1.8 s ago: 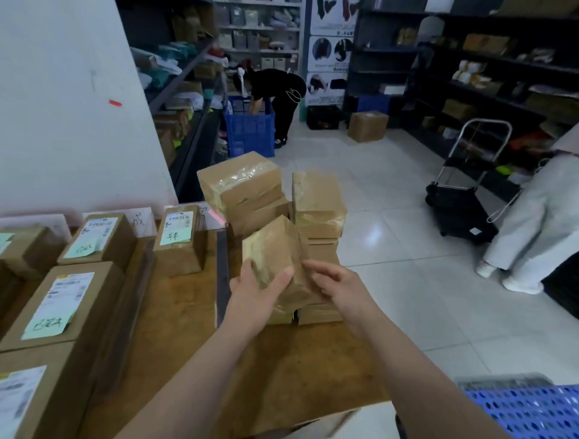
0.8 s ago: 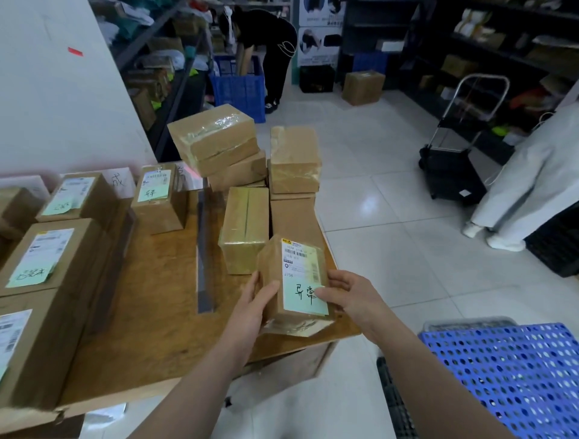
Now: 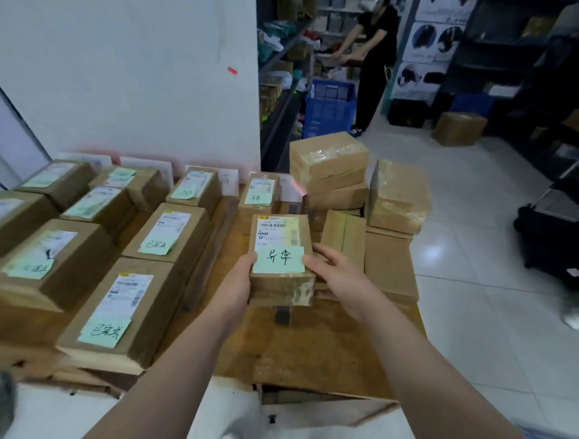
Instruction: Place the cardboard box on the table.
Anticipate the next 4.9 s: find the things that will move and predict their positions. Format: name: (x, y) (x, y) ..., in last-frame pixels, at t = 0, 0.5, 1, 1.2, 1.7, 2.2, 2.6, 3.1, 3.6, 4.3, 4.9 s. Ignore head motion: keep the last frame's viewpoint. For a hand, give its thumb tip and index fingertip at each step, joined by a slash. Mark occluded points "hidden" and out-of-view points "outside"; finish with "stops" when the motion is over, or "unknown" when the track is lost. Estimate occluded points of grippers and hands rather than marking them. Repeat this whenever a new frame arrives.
small cardboard box with green note: (280, 258) (249, 241) (251, 246) (252, 247) (252, 243) stops
large yellow-taped cardboard box with green note: (344, 239) (344, 239) (344, 239) (344, 239) (344, 239) (344, 239) (344, 239) (342, 249) (340, 285) (348, 368) (403, 391)
left hand: (255, 254)/(272, 258) (227, 229)/(231, 233) (231, 242)/(233, 239) (234, 245)/(235, 242) (235, 237)/(236, 234) (267, 224)/(268, 209) (338, 256)/(331, 230) (366, 273)/(328, 237) (368, 317)/(322, 272) (314, 358)/(321, 354) (405, 395)/(382, 368)
right hand: (302, 256)/(309, 243) (258, 239)/(272, 230) (259, 245)/(272, 238) (261, 246)/(274, 238) (261, 241)/(274, 233) (299, 236)/(312, 223) (376, 266)/(385, 260) (386, 283)/(388, 274) (383, 289)/(384, 275) (375, 379)/(379, 345) (445, 400)/(430, 380)

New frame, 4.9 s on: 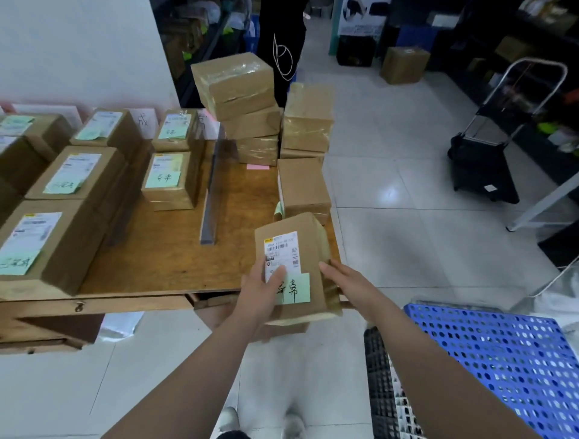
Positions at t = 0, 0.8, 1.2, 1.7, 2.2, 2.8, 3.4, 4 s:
large yellow-taped cardboard box with green note: (296, 269) (296, 257) (214, 230) (149, 229) (156, 236) (154, 232) (149, 231) (149, 231)
left hand: (290, 266)/(279, 254) (273, 269)/(252, 253) (178, 241)/(162, 232) (104, 228)/(112, 223) (118, 235)/(128, 230) (120, 229)/(120, 225) (209, 178)/(206, 166) (282, 185)/(277, 188)
right hand: (316, 261)/(322, 260) (322, 261)/(317, 248) (237, 228)/(239, 214) (159, 218)/(172, 212) (160, 230)/(175, 223) (161, 225)/(174, 217) (271, 191)/(285, 186) (314, 186)/(321, 180)

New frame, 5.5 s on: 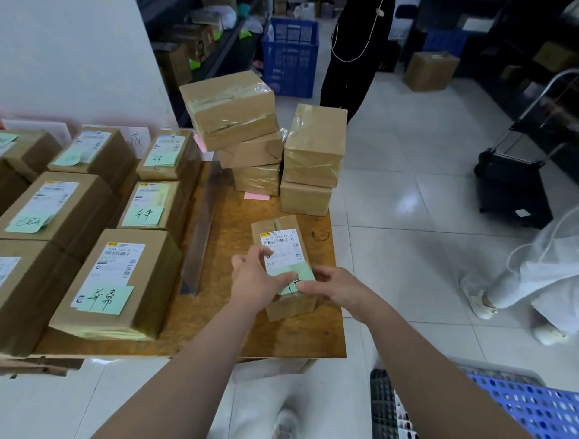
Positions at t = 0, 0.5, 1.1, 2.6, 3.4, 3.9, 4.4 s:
narrow cardboard box with green note: (283, 265) (284, 267) (227, 225) (137, 177) (125, 181) (135, 182) (128, 182)
left hand: (294, 273)/(270, 252) (277, 276)/(256, 255) (213, 248)/(190, 227) (107, 191)/(103, 175) (81, 178)/(86, 166) (91, 182)/(94, 170) (83, 173)/(85, 164)
right hand: (294, 281)/(298, 270) (307, 268)/(304, 268) (253, 228)/(251, 224) (142, 181)/(146, 182) (129, 173)/(115, 183) (134, 174)/(138, 179) (135, 169)/(145, 170)

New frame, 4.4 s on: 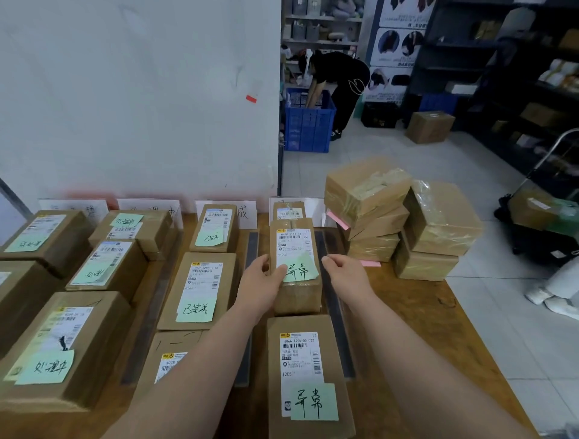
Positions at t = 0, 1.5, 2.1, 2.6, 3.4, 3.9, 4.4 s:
tape-wrapped cardboard box with green note: (441, 216) (446, 215) (460, 233) (508, 287) (458, 371) (476, 381) (489, 371)
left hand: (285, 264)/(268, 252) (451, 220)/(439, 213) (475, 225)/(444, 228) (547, 286)/(484, 294) (447, 376)/(419, 351) (474, 386)/(471, 381) (515, 410)/(482, 373)
right hand: (326, 256)/(322, 255) (491, 223)/(489, 223) (513, 231)/(504, 226) (564, 295)/(537, 277) (509, 397)/(504, 388) (529, 399)/(524, 387) (546, 393)/(528, 369)

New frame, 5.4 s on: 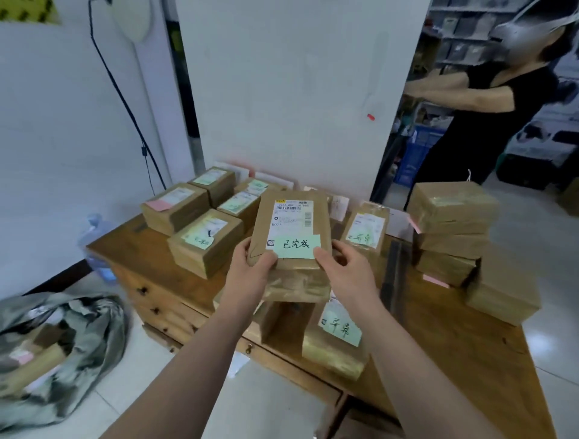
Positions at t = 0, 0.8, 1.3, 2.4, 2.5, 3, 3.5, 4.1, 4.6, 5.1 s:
tape-wrapped cardboard box with green note: (292, 243) (291, 213) stops
cardboard box with scribbled label and green note: (503, 288) (503, 288) (503, 288) (503, 288) (503, 288) (503, 288) (503, 288) (512, 282) (531, 328) (532, 347)
left hand: (275, 253)/(257, 236) (274, 202)/(268, 195) (275, 213)/(269, 202) (339, 223)/(347, 211) (366, 237)/(373, 224) (491, 300)/(485, 280) (504, 286)/(497, 271) (520, 291)/(488, 275) (561, 348)/(496, 311) (576, 370)/(496, 326)
right hand: (318, 247)/(323, 236) (302, 207)/(310, 208) (297, 218)/(305, 216) (362, 246)/(373, 235) (393, 265)/(410, 255) (551, 344)/(555, 335) (556, 316)/(566, 310) (545, 307)/(537, 310) (561, 362)/(560, 360) (569, 376)/(551, 390)

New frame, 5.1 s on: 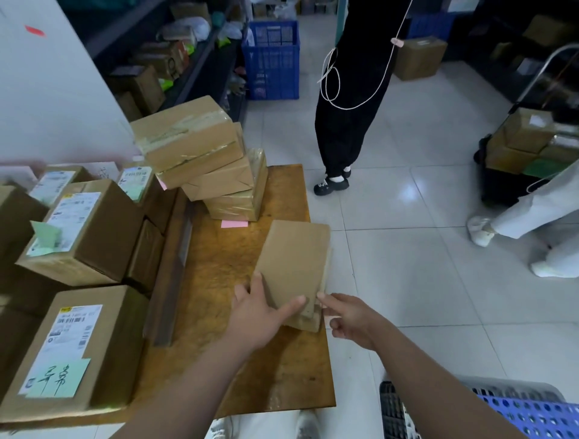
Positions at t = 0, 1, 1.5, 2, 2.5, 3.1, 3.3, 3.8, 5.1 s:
cardboard box with scribbled label and green note: (294, 272) (248, 280) (260, 292) (214, 265) outside outside outside outside outside
left hand: (304, 294)/(256, 269) (221, 293)/(208, 281) (246, 315)/(233, 296) (185, 296)/(174, 277) outside outside outside outside outside
right hand: (315, 292)/(314, 305) (270, 298)/(282, 290) (280, 302)/(284, 288) (232, 273)/(238, 252) outside outside outside outside outside

